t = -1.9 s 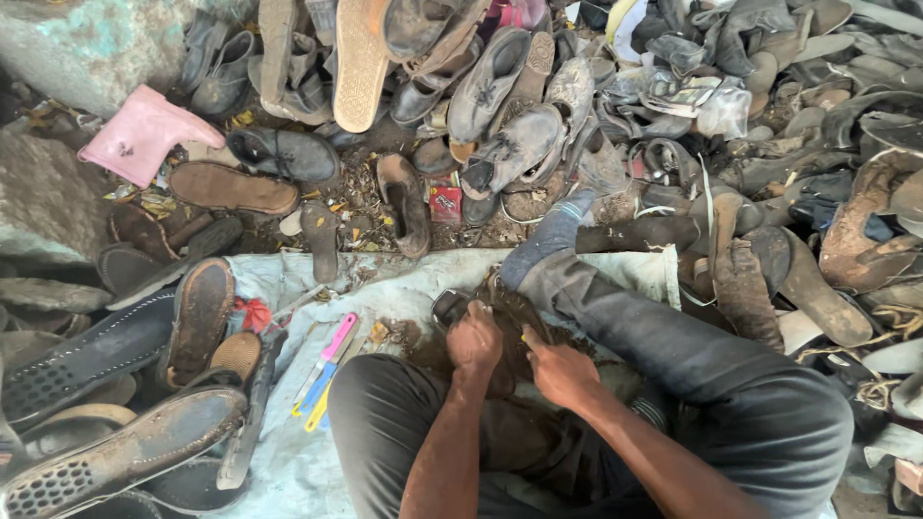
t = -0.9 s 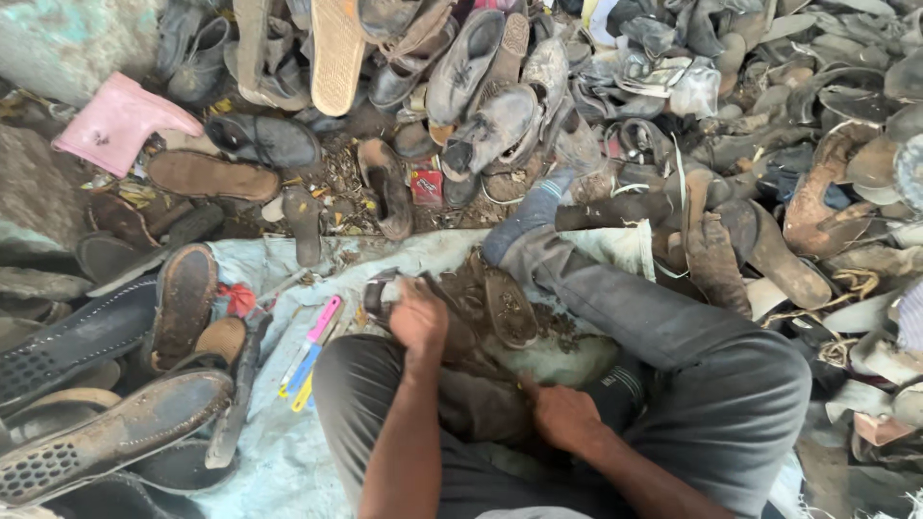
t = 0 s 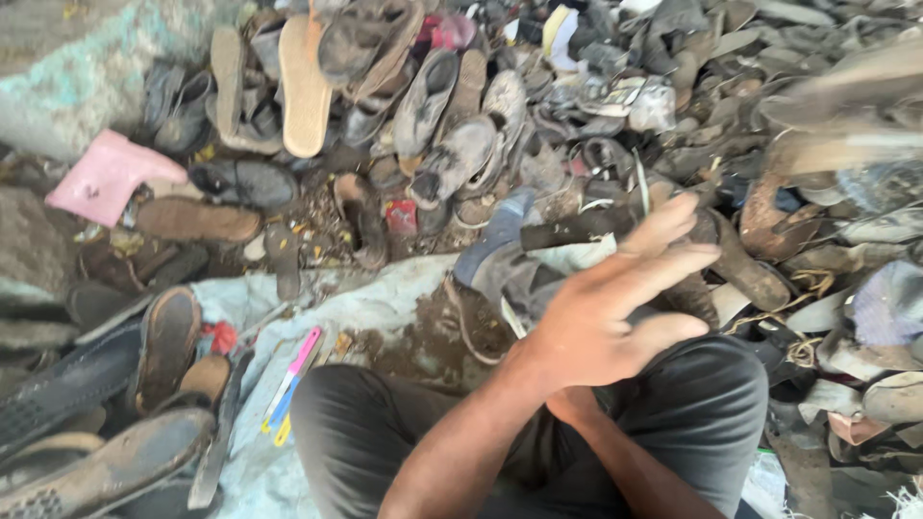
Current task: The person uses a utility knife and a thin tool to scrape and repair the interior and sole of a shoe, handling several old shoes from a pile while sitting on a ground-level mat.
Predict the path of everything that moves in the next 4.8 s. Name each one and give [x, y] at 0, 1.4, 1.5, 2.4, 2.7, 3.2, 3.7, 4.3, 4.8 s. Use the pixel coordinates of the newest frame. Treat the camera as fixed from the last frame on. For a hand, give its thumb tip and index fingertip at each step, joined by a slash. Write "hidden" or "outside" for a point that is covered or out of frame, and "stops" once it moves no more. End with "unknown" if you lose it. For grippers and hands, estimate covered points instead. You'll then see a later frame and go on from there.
knife with yellow and black handle: hidden [515, 372] [521, 382] [519, 345] [509, 361] [472, 313] [484, 336] [476, 336] [469, 345]
dusty brown and black shoe: [361, 219] [360, 217] [358, 212] [435, 303] stops
left hand: [635, 312]/[633, 259] [391, 237]/[362, 227] [388, 231]/[353, 221] [444, 331]/[434, 324] [450, 313]/[448, 311] [458, 321]/[455, 320] [455, 330]/[453, 329] [451, 322]/[451, 318] [453, 321]/[450, 321]
right hand: [531, 362]/[532, 340] [524, 400]/[528, 372] [525, 404]/[528, 375] [523, 368]/[528, 342] [518, 384]/[518, 350] [486, 334]/[480, 307] [508, 362]/[492, 327] [480, 345]/[479, 338] [477, 361]/[471, 364]

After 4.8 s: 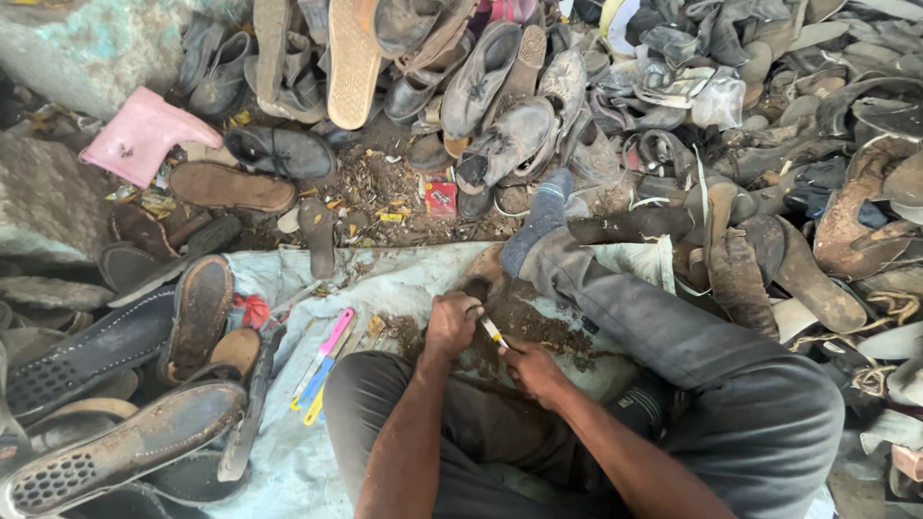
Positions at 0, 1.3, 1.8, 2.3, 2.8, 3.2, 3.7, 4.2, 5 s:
knife with yellow and black handle: [496, 336] [492, 373] [510, 351] [521, 361] [527, 387] [513, 389] [510, 379] [526, 376] [522, 341]
dusty brown and black shoe: [473, 291] [471, 297] [483, 293] [493, 296] [500, 303] [500, 304] [507, 309] [505, 298] [463, 316]
left hand: [482, 310]/[478, 310] [480, 334]/[471, 315] [500, 315]/[498, 309] [514, 310]/[503, 311] [512, 303]/[512, 311] [497, 292]/[502, 296] [508, 326]/[516, 318] [513, 350]/[516, 342] [500, 303]/[493, 304]
right hand: [504, 353]/[497, 355] [496, 389]/[495, 370] [504, 358]/[501, 338] [525, 376]/[524, 372] [527, 406]/[528, 387] [510, 402]/[513, 388] [505, 391]/[506, 389] [521, 389]/[520, 380] [532, 356]/[525, 347]

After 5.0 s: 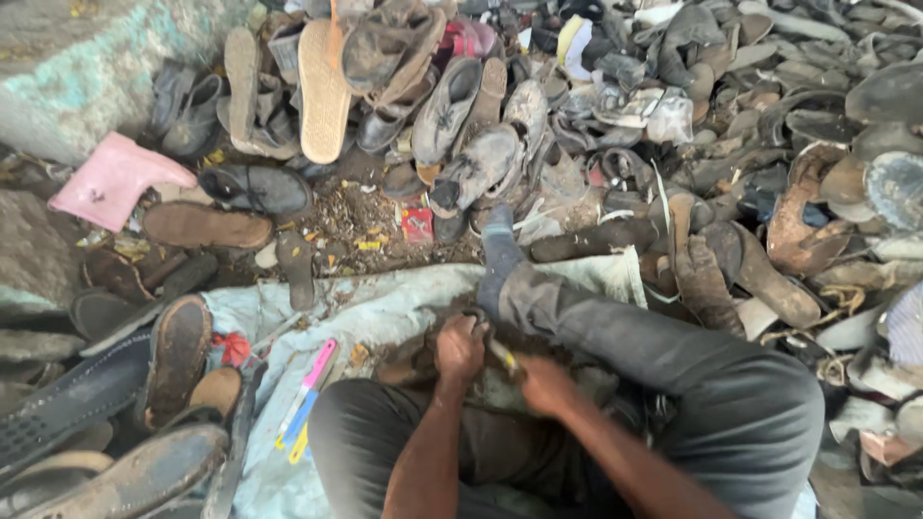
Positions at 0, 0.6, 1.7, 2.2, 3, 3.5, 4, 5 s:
knife with yellow and black handle: [508, 359] [489, 374] [478, 390] [495, 366] [496, 362] [493, 360] [492, 367] [486, 367]
dusty brown and black shoe: [447, 339] [433, 344] [428, 337] [445, 333] [443, 326] stops
left hand: [483, 323]/[476, 324] [468, 321]/[458, 327] [465, 328]/[450, 323] [458, 337]/[459, 336] [468, 332]/[456, 322] [461, 321]/[452, 327] [463, 320]/[453, 328] [453, 350]/[448, 347]
right hand: [519, 373]/[512, 365] [495, 391]/[495, 379] [479, 403]/[482, 391] [499, 381]/[504, 377] [505, 378]/[505, 362] [501, 384]/[502, 360] [502, 391]/[494, 358] [490, 387]/[489, 363]

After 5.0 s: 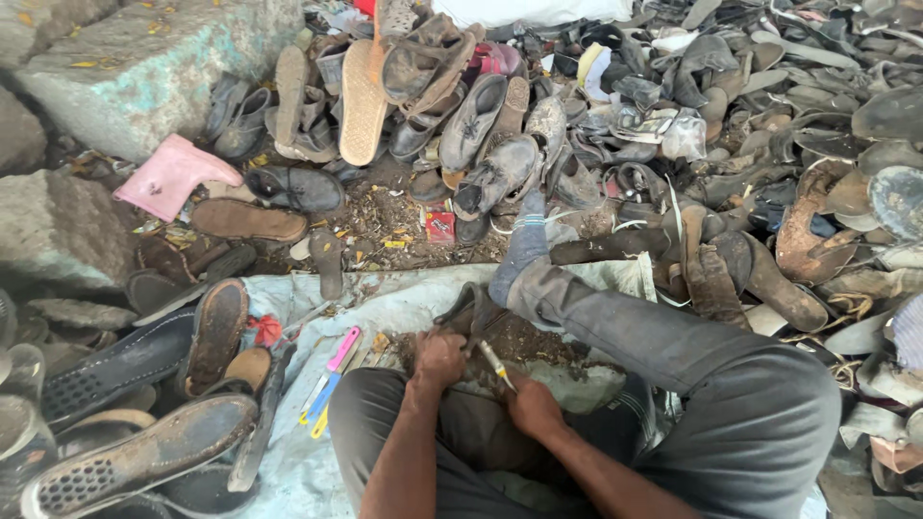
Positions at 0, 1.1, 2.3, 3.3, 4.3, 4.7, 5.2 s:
knife with yellow and black handle: [499, 369] [514, 388] [527, 399] [495, 373] [548, 390] [548, 378] [538, 377]
dusty brown and black shoe: [461, 321] [484, 315] [473, 318] [449, 335] [451, 314] [455, 321] [474, 320]
left hand: [467, 351]/[463, 348] [499, 336]/[495, 333] [487, 329]/[477, 327] [461, 359]/[442, 364] [481, 334]/[454, 317] [496, 353]/[473, 332] [517, 374]/[479, 326]
right hand: [502, 388]/[502, 365] [517, 407]/[518, 388] [524, 431]/[531, 402] [516, 395]/[515, 391] [559, 402]/[560, 390] [557, 401]/[553, 378] [545, 397]/[543, 370]

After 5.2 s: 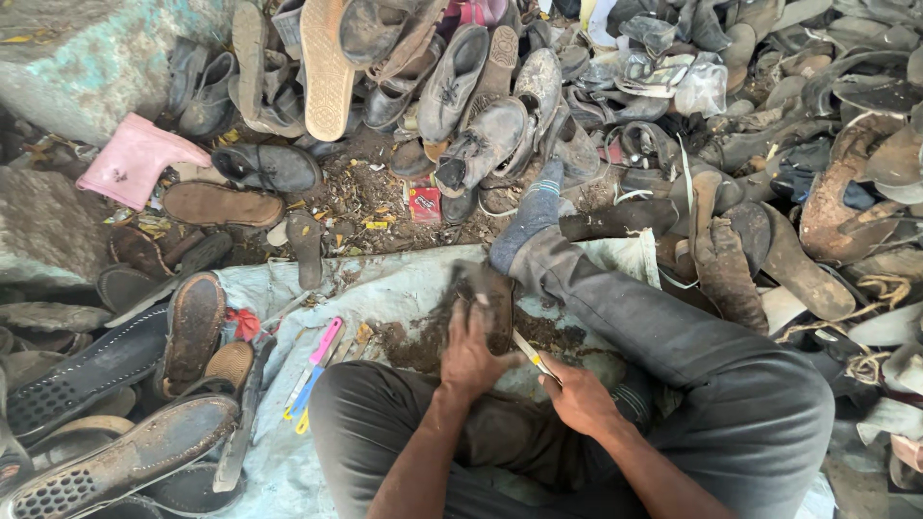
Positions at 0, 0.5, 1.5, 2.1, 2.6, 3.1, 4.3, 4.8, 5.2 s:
knife with yellow and black handle: [535, 358] [521, 355] [509, 342] [513, 343] [512, 368] [498, 370] [504, 334] [518, 345] [528, 341]
brown shoe sole: [499, 313] [499, 313] [473, 313] [40, 396] hidden hidden hidden hidden hidden
dusty grey lace-up shoe: [482, 146] [482, 146] [482, 146] [482, 146] [482, 146] [482, 146] [454, 305] [476, 288] [472, 299]
left hand: [513, 355]/[474, 306] [442, 358]/[434, 333] [461, 324]/[459, 340] [100, 394]/[76, 397] [450, 186]/[433, 181] [519, 268]/[529, 250] [459, 348]/[438, 334] [481, 319]/[467, 314] [475, 344]/[475, 318]
right hand: [542, 378]/[540, 351] [530, 375]/[528, 348] [517, 365]/[518, 341] [519, 368]/[523, 341] [520, 392]/[519, 371] [502, 386]/[501, 371] [513, 357]/[515, 344] [524, 368]/[530, 343] [537, 367]/[539, 342]

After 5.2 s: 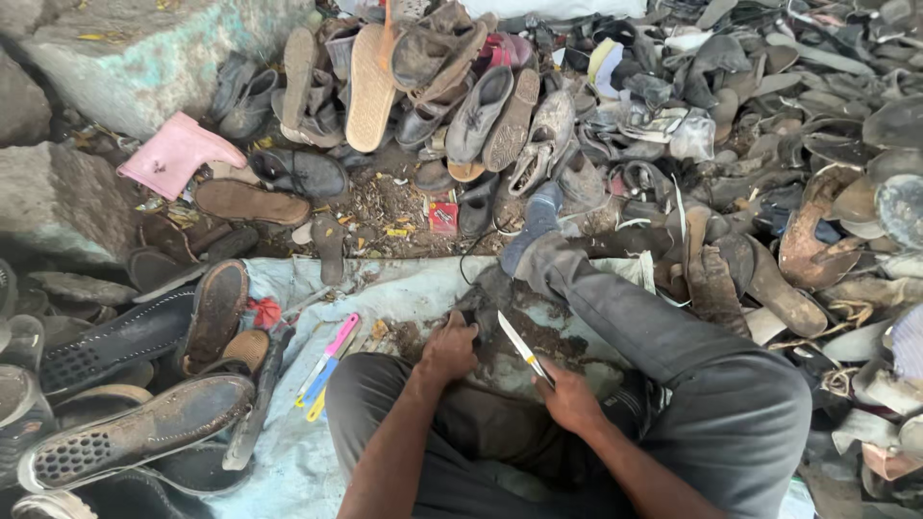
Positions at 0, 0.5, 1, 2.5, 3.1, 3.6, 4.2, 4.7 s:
knife with yellow and black handle: [528, 356] [523, 351] [501, 351] [502, 342] [507, 358] [506, 382] [506, 370] [516, 382]
dusty grey lace-up shoe: [476, 313] [477, 310] [474, 301] [475, 298] [475, 304] [478, 302] [487, 314] [498, 318]
left hand: [475, 357]/[477, 332] [478, 359]/[475, 335] [477, 327]/[476, 321] [481, 348]/[480, 347] [472, 339]/[471, 335] [479, 339]/[475, 336] [500, 343]/[496, 339] [509, 335]/[509, 335]
right hand: [535, 381]/[538, 358] [531, 377]/[534, 354] [511, 380]/[518, 354] [526, 364]/[517, 338] [516, 376]/[511, 360] [510, 397]/[515, 406] [505, 386]/[506, 392] [513, 407]/[521, 388]

